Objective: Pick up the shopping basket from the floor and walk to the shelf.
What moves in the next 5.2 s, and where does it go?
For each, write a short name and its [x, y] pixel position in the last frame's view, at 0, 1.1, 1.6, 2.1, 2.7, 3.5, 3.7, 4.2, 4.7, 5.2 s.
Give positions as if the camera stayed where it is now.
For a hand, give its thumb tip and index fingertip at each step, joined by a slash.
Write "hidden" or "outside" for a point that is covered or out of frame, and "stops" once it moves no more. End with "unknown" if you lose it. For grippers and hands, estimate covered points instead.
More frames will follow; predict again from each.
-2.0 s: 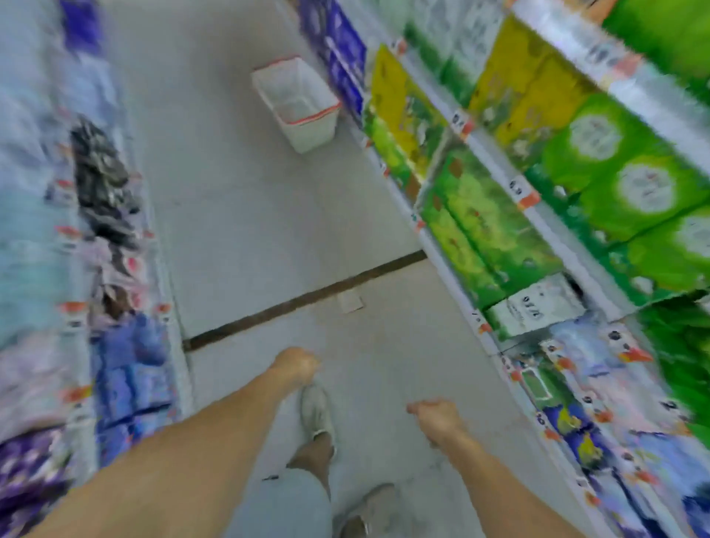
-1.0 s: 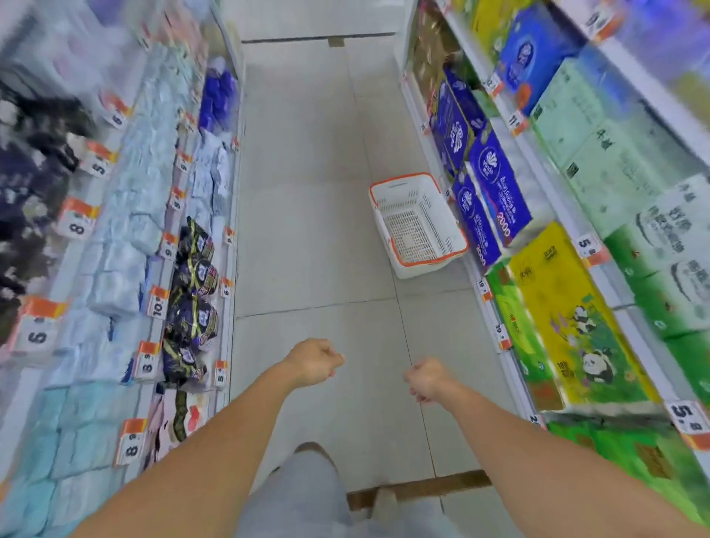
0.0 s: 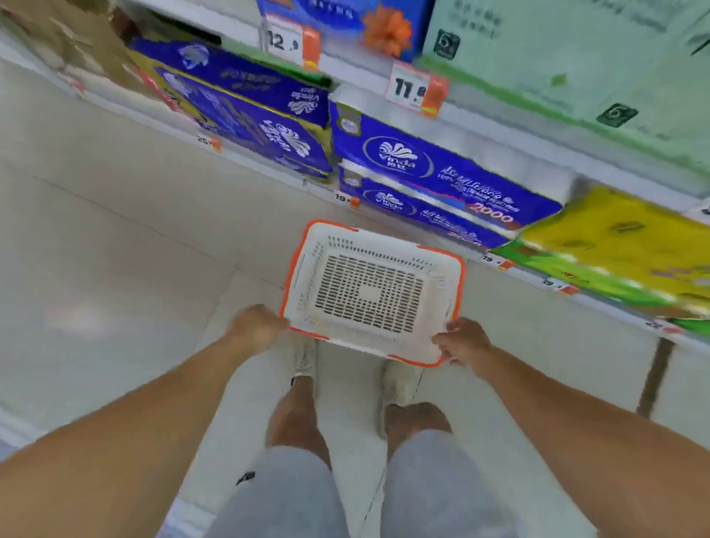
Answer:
white shopping basket with orange handles: [372, 293] [481, 359] outside outside outside outside outside outside outside outside
left hand: [298, 322]/[279, 334] [437, 291]/[440, 270] outside outside outside outside outside outside outside outside
right hand: [430, 345]/[442, 339] outside outside outside outside outside outside outside outside outside

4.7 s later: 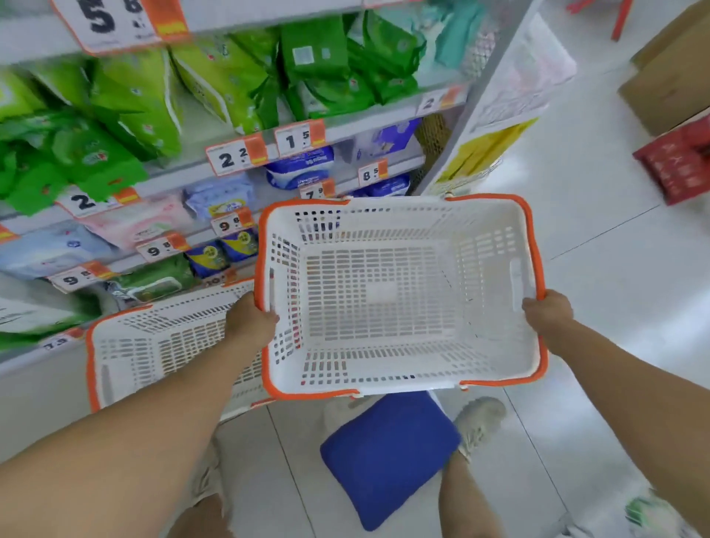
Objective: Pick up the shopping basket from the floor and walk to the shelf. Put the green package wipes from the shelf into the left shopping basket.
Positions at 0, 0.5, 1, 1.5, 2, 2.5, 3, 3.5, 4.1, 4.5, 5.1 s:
white shopping basket with orange handles: [394, 295] [366, 281] [366, 283] [330, 220] stops
large green wipes pack: [227, 80] [227, 80] [227, 80] [227, 80] [238, 69] [256, 94] [276, 267] [229, 344] stops
large green wipes pack: [314, 47] [314, 47] [314, 47] [314, 47] [314, 47] [314, 47] [314, 47] [314, 47] [309, 21] [314, 50] [257, 224]
left hand: [277, 313]/[269, 301] [316, 308]/[306, 304] [325, 290]/[306, 283] [283, 99]/[275, 103] [275, 115]/[197, 55] [216, 111]/[183, 89] [250, 288]/[242, 272] [184, 323]/[170, 331] [288, 139]/[260, 127] [289, 139]/[260, 130] [231, 232]/[197, 208]
right hand: [529, 303]/[530, 303] [462, 264]/[459, 258] [424, 254]/[431, 242] [323, 105]/[325, 87] [245, 123]/[239, 93] [278, 101]/[271, 80] [294, 256]/[282, 259] [249, 286]/[255, 295] [273, 59]/outside [317, 20]/[310, 33] [281, 203]/[255, 229]

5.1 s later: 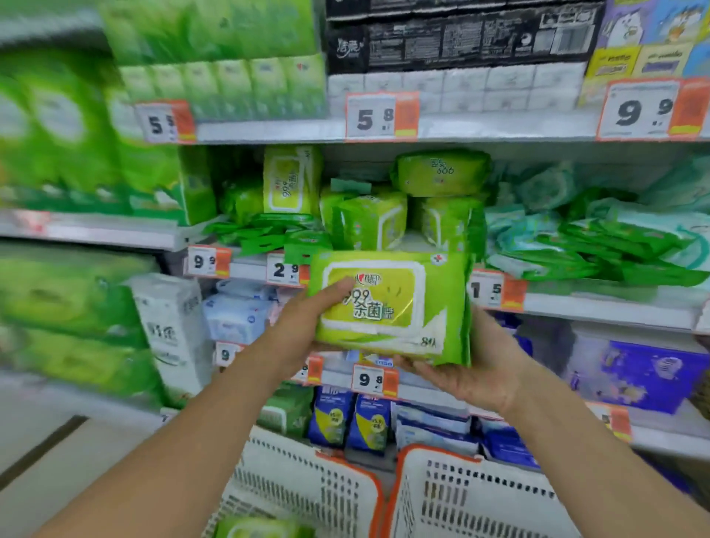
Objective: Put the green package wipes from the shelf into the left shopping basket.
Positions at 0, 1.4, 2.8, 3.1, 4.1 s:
small flat green wipes packet: [538, 266] [512, 244] [486, 278] [473, 289] [317, 377]
small flat green wipes packet: [621, 238] [621, 238] [605, 218] [635, 215] [310, 311]
small flat green wipes packet: hidden hidden [569, 231] [611, 235] [350, 327]
small flat green wipes packet: hidden [663, 267] [617, 261] [609, 247] [376, 333]
left hand: [357, 288]/[346, 286] [495, 285]/[464, 259] [483, 251]/[471, 242] [459, 259]/[435, 246] [297, 330]/[296, 320]
right hand: [431, 287]/[386, 320] [538, 263]/[523, 232] [599, 253]/[621, 235] [651, 250]/[646, 220] [350, 357]/[388, 262]

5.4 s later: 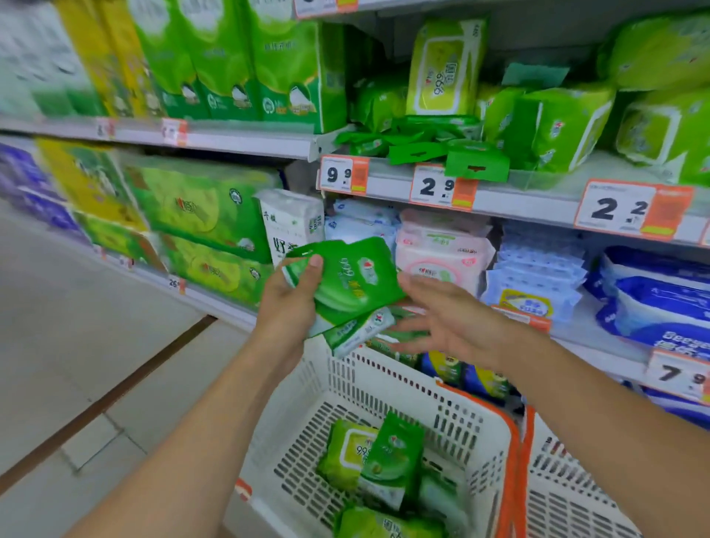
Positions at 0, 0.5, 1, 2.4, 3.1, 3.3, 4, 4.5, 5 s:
large green wipes pack: [666, 133] [666, 133] [666, 133] outside [708, 232] [631, 304] hidden hidden hidden
large green wipes pack: [660, 52] [660, 52] [660, 52] [660, 52] [660, 52] [660, 52] [660, 52] [648, 117] [709, 109]
small flat green wipes packet: [357, 327] [325, 290] [359, 326] hidden [601, 516] stops
small flat green wipes packet: [349, 280] [406, 336] [443, 470] stops
left hand: [317, 258]/[326, 262] [303, 264]/[313, 245] [341, 293]/[351, 271] [536, 183]/[537, 190] [699, 209]/[621, 194] [602, 298]/[566, 278] [624, 228]/[609, 192] [641, 217]/[620, 196] [647, 213]/[624, 192]
right hand: [390, 287]/[379, 298] [430, 297]/[424, 307] [375, 318]/[361, 327] outside outside [685, 298]/[635, 306] outside [639, 149]/[697, 92] outside

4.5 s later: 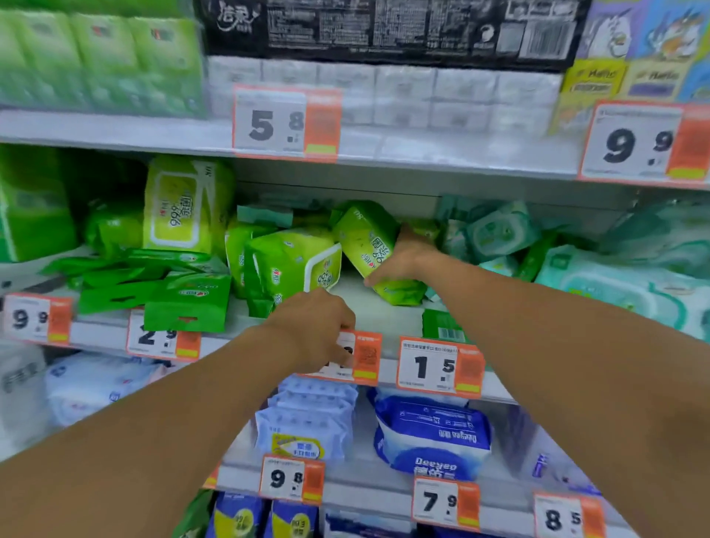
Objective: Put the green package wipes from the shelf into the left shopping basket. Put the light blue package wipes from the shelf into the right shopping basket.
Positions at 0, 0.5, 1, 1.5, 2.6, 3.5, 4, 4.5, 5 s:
large green wipes pack: [377, 251] [400, 254] [344, 387] outside hidden hidden hidden hidden outside
small light blue wipes pack: [506, 322] [506, 322] [506, 322] hidden [498, 306] [404, 293] [357, 270] [424, 519] outside
small light blue wipes pack: [501, 231] [501, 231] [501, 231] [501, 231] [501, 231] [501, 232] [486, 258] [529, 533] outside
left hand: [356, 358]/[338, 337] [356, 357]/[344, 332] [274, 316]/[301, 337] outside [450, 366]/[403, 341] [419, 271]/[388, 259] [350, 242]/[337, 226] [425, 460]/[422, 450] outside
right hand: [358, 286]/[398, 236] [421, 233]/[403, 254] [376, 372]/[343, 389] outside [524, 330]/[534, 307] [483, 286]/[461, 251] [486, 261]/[490, 226] [535, 478]/[501, 473] outside

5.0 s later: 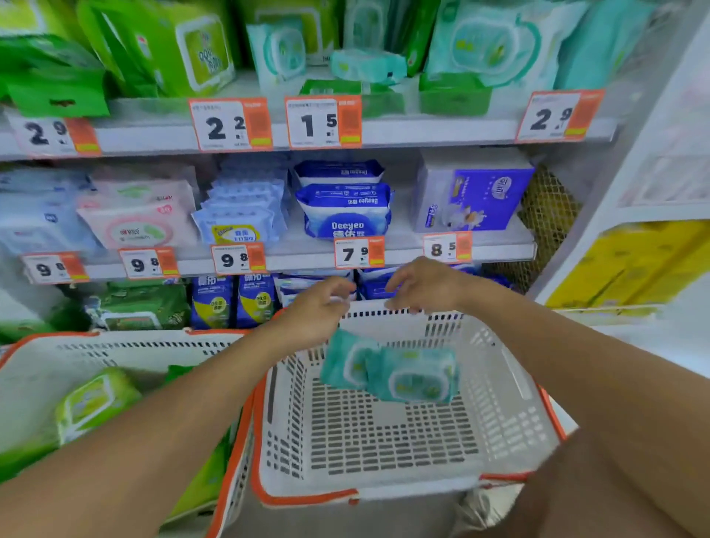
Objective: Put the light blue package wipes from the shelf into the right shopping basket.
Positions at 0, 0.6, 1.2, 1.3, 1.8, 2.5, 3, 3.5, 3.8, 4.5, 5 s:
large light blue wipes pack: [499, 42] [496, 42] [482, 23] outside [387, 126] hidden hidden hidden hidden [407, 345] hidden
large light blue wipes pack: outside outside outside outside outside [511, 20] [517, 26] outside [402, 84] [382, 240] hidden
left hand: [349, 297]/[357, 285] [398, 112]/[377, 86] [397, 107]/[370, 79] [396, 26]/[359, 31] [347, 102]/[363, 112] [402, 140]/[388, 88] [402, 144]/[395, 91] [434, 30]/outside [367, 36]/[372, 58] [320, 259]/[334, 229] [429, 94]/[408, 45]
right hand: [382, 308]/[386, 295] [494, 37]/outside [479, 20]/[518, 38] outside/[522, 9] [445, 89]/[417, 118] [545, 22]/outside [533, 12]/outside [540, 9]/outside [456, 43]/[450, 25] [427, 217]/[394, 204] [526, 25]/outside

